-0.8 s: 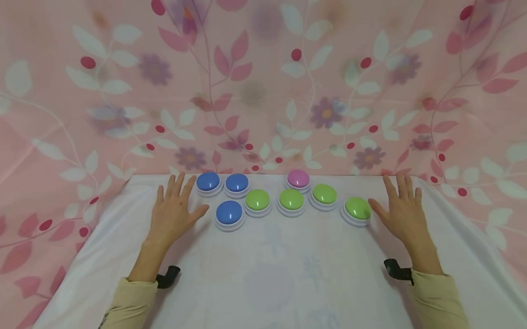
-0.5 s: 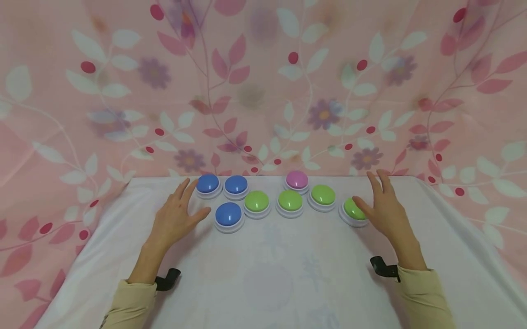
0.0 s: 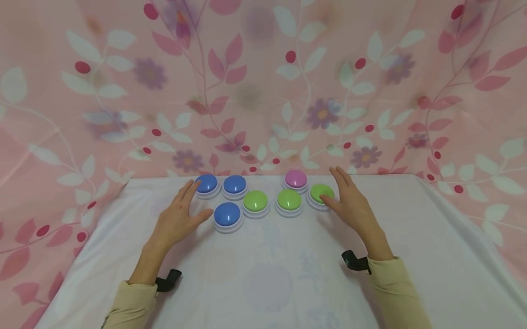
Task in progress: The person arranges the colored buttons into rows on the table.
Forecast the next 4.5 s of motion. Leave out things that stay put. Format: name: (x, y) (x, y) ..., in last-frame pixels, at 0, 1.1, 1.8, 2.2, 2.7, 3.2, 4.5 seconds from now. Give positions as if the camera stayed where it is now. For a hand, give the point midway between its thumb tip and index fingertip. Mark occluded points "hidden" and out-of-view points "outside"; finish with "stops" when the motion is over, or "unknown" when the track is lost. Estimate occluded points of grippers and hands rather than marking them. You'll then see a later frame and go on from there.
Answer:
blue button with white base: (227, 217) (227, 217) (227, 217) (226, 217) (226, 217) (227, 217) (227, 238)
left hand: (203, 196) (214, 204) (221, 217) (221, 221) (222, 221) (223, 220) (223, 239)
right hand: (325, 183) (248, 195) (227, 212) (225, 217) (223, 218) (225, 217) (225, 236)

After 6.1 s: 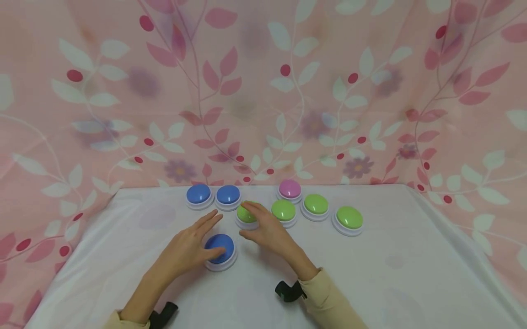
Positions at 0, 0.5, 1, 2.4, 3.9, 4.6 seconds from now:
green button with white base: (248, 214) (248, 214) (249, 213) (250, 215) (264, 238) (263, 247)
left hand: (221, 234) (235, 214) (245, 218) (247, 221) (258, 251) (258, 258)
right hand: (238, 220) (246, 211) (247, 215) (247, 215) (260, 239) (258, 248)

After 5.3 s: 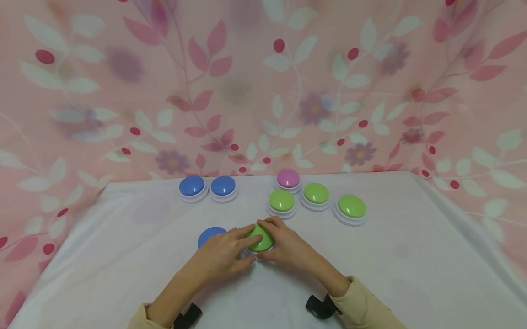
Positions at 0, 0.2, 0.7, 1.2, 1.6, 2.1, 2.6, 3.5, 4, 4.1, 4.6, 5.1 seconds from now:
green button with white base: (282, 203) (282, 203) (282, 203) (282, 203) (282, 203) (282, 203) (282, 203) (284, 204) (286, 200) (286, 200) (292, 204) (305, 223)
left hand: (257, 251) (257, 251) (256, 251) (255, 238) (262, 216) (275, 199) (281, 209) (283, 212) (284, 208) (284, 207) (287, 214) (298, 236)
right hand: (256, 240) (256, 241) (255, 240) (266, 225) (280, 206) (282, 202) (284, 206) (284, 206) (284, 202) (285, 201) (291, 207) (305, 227)

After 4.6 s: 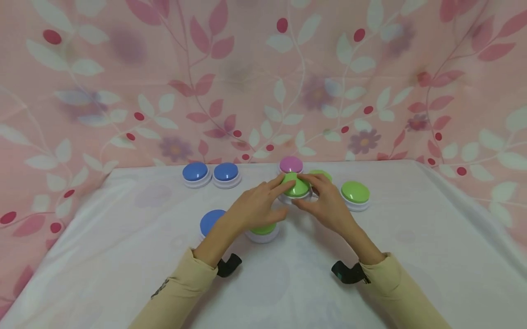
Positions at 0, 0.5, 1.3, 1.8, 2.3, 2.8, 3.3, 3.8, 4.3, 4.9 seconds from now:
green button with white base: (295, 187) (309, 207) (305, 221) (305, 226) (306, 226) stops
left hand: (290, 197) (300, 217) (297, 227) (297, 232) (298, 232) (298, 231) (305, 200) (317, 178) (319, 186) (318, 185)
right hand: (294, 190) (307, 210) (303, 221) (305, 228) (305, 227) (307, 224) (327, 185) (324, 177) (318, 181) (318, 182)

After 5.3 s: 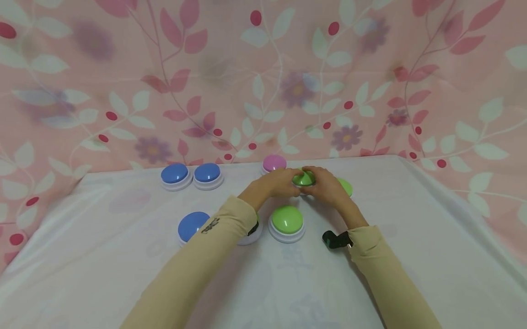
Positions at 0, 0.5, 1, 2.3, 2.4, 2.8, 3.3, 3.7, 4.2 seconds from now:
green button with white base: (304, 180) (305, 180) (306, 175) (327, 195) (328, 198) (330, 213) (330, 221) stops
left hand: (300, 183) (301, 184) (299, 181) (317, 208) (319, 212) (322, 225) (322, 230) stops
right hand: (301, 179) (301, 179) (300, 175) (326, 199) (327, 202) (329, 216) (328, 222) stops

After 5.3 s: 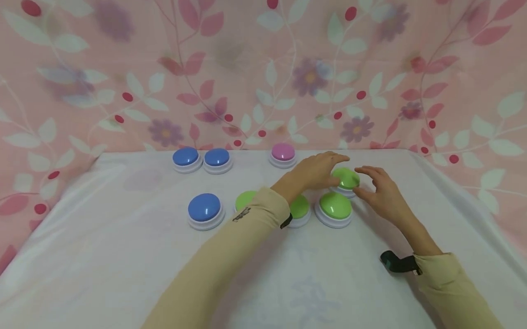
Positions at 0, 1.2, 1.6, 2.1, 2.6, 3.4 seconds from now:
green button with white base: (345, 181) (345, 180) (346, 178) (351, 172) (350, 161) (309, 163)
left hand: (343, 171) (340, 180) (341, 177) (344, 172) (343, 163) (302, 172)
right hand: (355, 181) (348, 181) (347, 178) (353, 170) (357, 159) (318, 166)

